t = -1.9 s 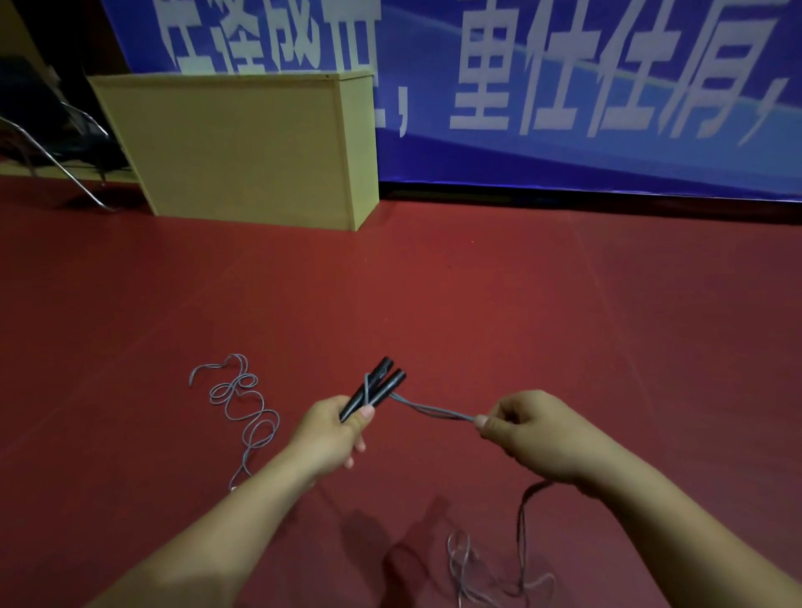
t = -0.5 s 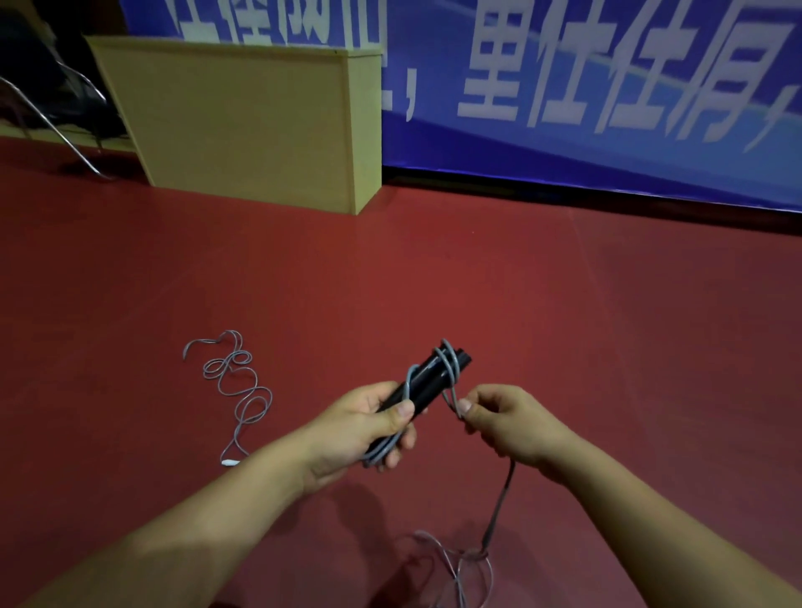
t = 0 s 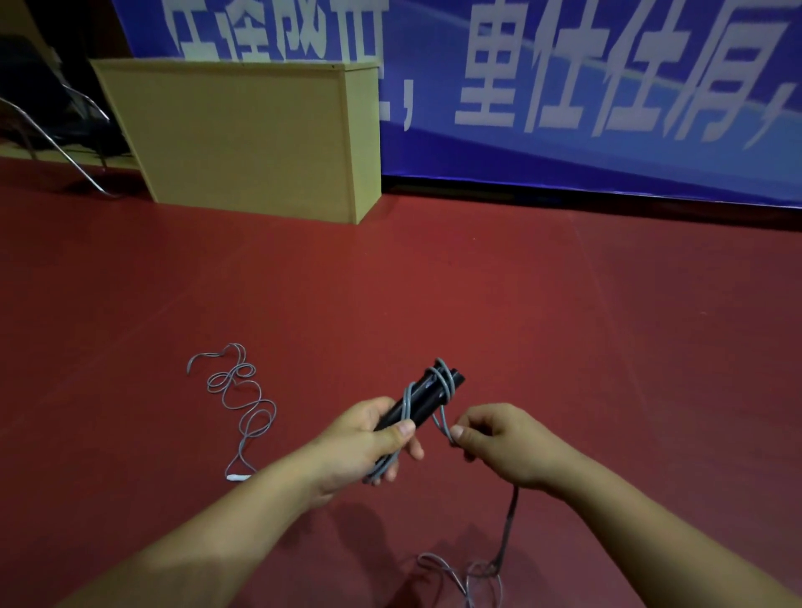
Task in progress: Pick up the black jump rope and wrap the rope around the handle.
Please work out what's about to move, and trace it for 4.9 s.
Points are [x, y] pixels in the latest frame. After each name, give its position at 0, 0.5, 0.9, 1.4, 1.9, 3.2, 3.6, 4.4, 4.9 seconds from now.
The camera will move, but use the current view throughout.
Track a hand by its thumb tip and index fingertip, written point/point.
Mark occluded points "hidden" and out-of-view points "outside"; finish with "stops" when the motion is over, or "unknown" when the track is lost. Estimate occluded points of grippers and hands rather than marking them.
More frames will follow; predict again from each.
black-handled jump rope with gray cord: [414, 409] [443, 445] [408, 390] [369, 369] [360, 405] [397, 379] [372, 364] [383, 381] [392, 392]
left hand: [413, 422]/[420, 423] [435, 455]/[447, 452] [409, 404]/[416, 404] [364, 382]/[373, 380] [356, 414]/[360, 416] [392, 391]/[406, 388] [370, 372]/[385, 372] [382, 394]/[388, 387] [387, 404]/[394, 405]
right hand: [452, 428]/[457, 447] [483, 429]/[486, 437] [460, 413]/[468, 441] [463, 417]/[459, 421] [453, 422]/[464, 434] [445, 408]/[445, 428] [435, 417]/[445, 433] [448, 397]/[447, 403] [467, 380]/[462, 391]

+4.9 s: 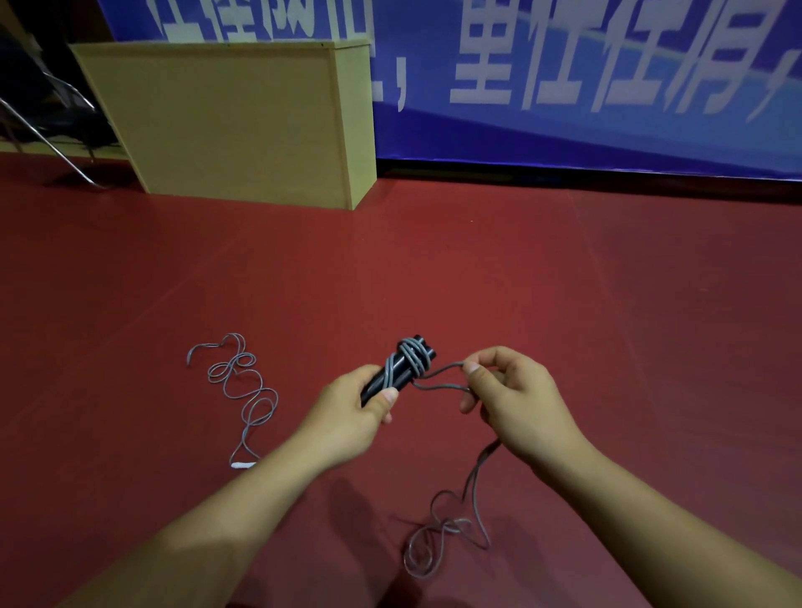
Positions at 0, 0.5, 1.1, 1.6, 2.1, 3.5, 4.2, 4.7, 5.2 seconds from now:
black-handled jump rope with gray cord: [392, 376] [374, 362] [411, 420] [435, 459] [414, 372] [384, 386] [453, 475] [417, 371] [376, 351]
left hand: [388, 388]/[395, 389] [371, 367]/[381, 374] [411, 432]/[411, 424] [433, 465]/[432, 472] [412, 386]/[425, 383] [379, 399]/[382, 395] [445, 487]/[457, 475] [419, 386]/[422, 383] [376, 360]/[381, 365]
right hand: [468, 362]/[463, 373] [466, 358]/[464, 362] [459, 384]/[453, 387] [460, 391]/[458, 398] [448, 384]/[452, 404] [480, 364]/[485, 380] [452, 398]/[468, 398] [438, 389]/[449, 418] [439, 400]/[449, 398]

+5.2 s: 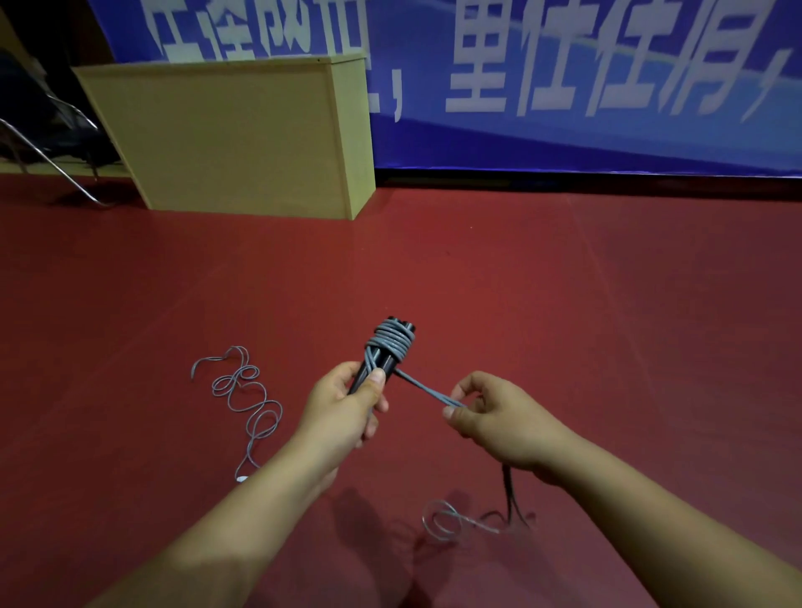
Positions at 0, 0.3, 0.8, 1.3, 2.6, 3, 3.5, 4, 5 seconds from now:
black-handled jump rope with gray cord: [378, 361] [367, 364] [349, 376] [403, 439] [439, 456] [455, 487] [421, 392] [390, 374] [418, 425]
left hand: [378, 370]/[383, 376] [366, 371]/[372, 375] [349, 385]/[350, 387] [398, 450]/[395, 442] [430, 468]/[429, 474] [447, 495]/[461, 493] [415, 406]/[434, 398] [387, 389]/[381, 396] [417, 435]/[407, 435]
right hand: [442, 409]/[452, 406] [444, 413]/[454, 419] [437, 424]/[453, 436] [459, 388]/[464, 420] [499, 355]/[511, 365] [490, 369]/[501, 378] [454, 404]/[477, 422] [428, 416]/[437, 427] [439, 412]/[479, 431]

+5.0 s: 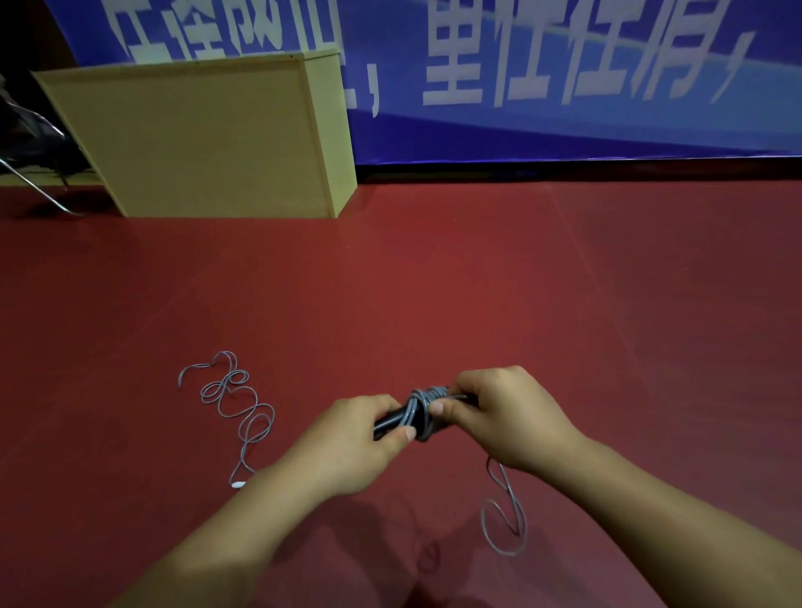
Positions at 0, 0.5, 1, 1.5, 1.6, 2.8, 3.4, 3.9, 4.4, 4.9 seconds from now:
black-handled jump rope with gray cord: [411, 416] [437, 460] [445, 436] [364, 346] [362, 349] [449, 453] [429, 451] [462, 463] [394, 368] [351, 369]
left hand: [411, 426]/[401, 427] [432, 468]/[427, 477] [431, 443]/[460, 439] [360, 355]/[372, 366] [356, 358]/[366, 373] [440, 465]/[438, 446] [420, 456]/[412, 456] [447, 468]/[447, 463] [381, 381]/[395, 380] [344, 381]/[346, 386]
right hand: [431, 402]/[472, 418] [427, 418]/[454, 412] [439, 375]/[461, 410] [419, 393]/[419, 423] [414, 390]/[419, 417] [460, 381]/[458, 388] [471, 378]/[473, 382] [445, 405]/[456, 413] [426, 394]/[433, 418] [425, 408]/[436, 425]

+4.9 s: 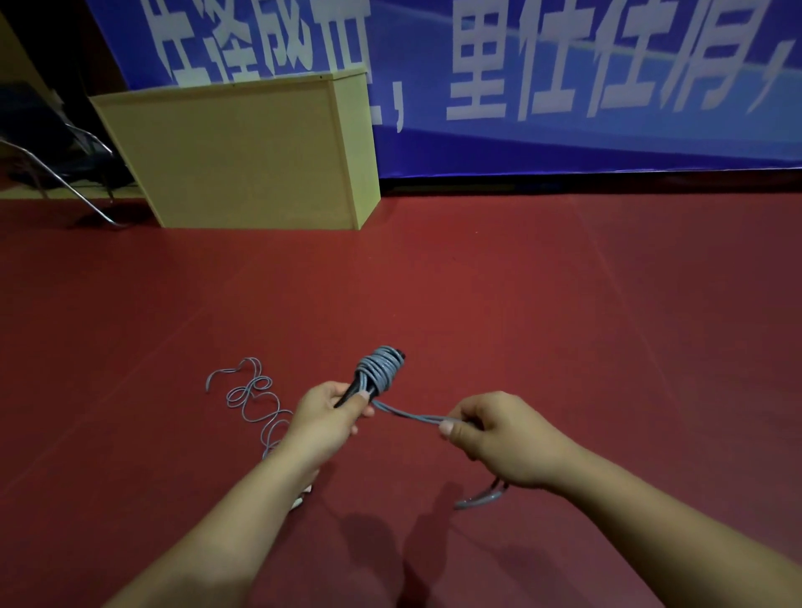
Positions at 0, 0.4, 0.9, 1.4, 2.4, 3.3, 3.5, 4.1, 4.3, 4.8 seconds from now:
black-handled jump rope with gray cord: [370, 379] [409, 420] [440, 463] [435, 486] [417, 377] [415, 398] [417, 406] [444, 457] [440, 464] [438, 430]
left hand: [362, 391]/[365, 396] [395, 433]/[390, 431] [422, 474]/[425, 461] [419, 493]/[429, 481] [405, 391]/[414, 397] [403, 408]/[388, 406] [408, 420]/[395, 410] [423, 453]/[431, 440] [413, 452]/[425, 437] [411, 412]/[409, 386]
right hand: [442, 420]/[452, 438] [454, 399]/[465, 423] [453, 396]/[457, 412] [450, 421]/[469, 421] [428, 440]/[435, 452] [445, 471]/[443, 475] [438, 437]/[447, 453] [446, 410]/[456, 411] [440, 417]/[456, 412] [440, 384]/[445, 412]

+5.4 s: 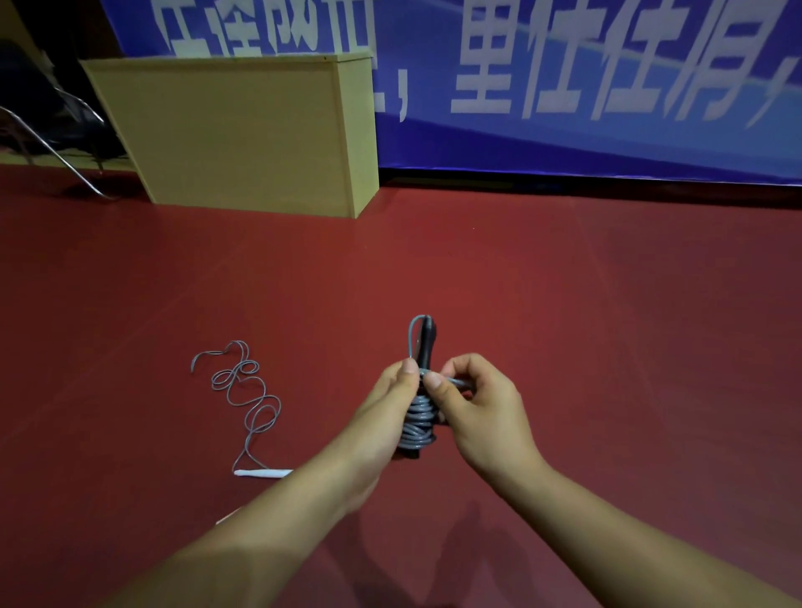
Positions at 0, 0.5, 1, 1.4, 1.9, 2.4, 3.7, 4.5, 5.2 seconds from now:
black-handled jump rope with gray cord: [420, 396] [405, 376] [397, 377] [412, 397] [418, 401] [419, 409] [401, 428] [408, 433] [393, 426]
left hand: [417, 361]/[438, 370] [435, 390]/[418, 377] [426, 384]/[410, 363] [427, 389]/[442, 392] [423, 392]/[445, 383] [409, 393]/[444, 384] [417, 367]/[431, 376] [431, 387]/[432, 397] [424, 358]/[422, 396]
right hand: [424, 375]/[440, 385] [444, 372]/[448, 375] [462, 366]/[466, 368] [464, 372]/[460, 366] [462, 362]/[457, 376] [444, 378]/[455, 335] [429, 372]/[432, 332] [433, 363]/[434, 379] [426, 371]/[429, 377]

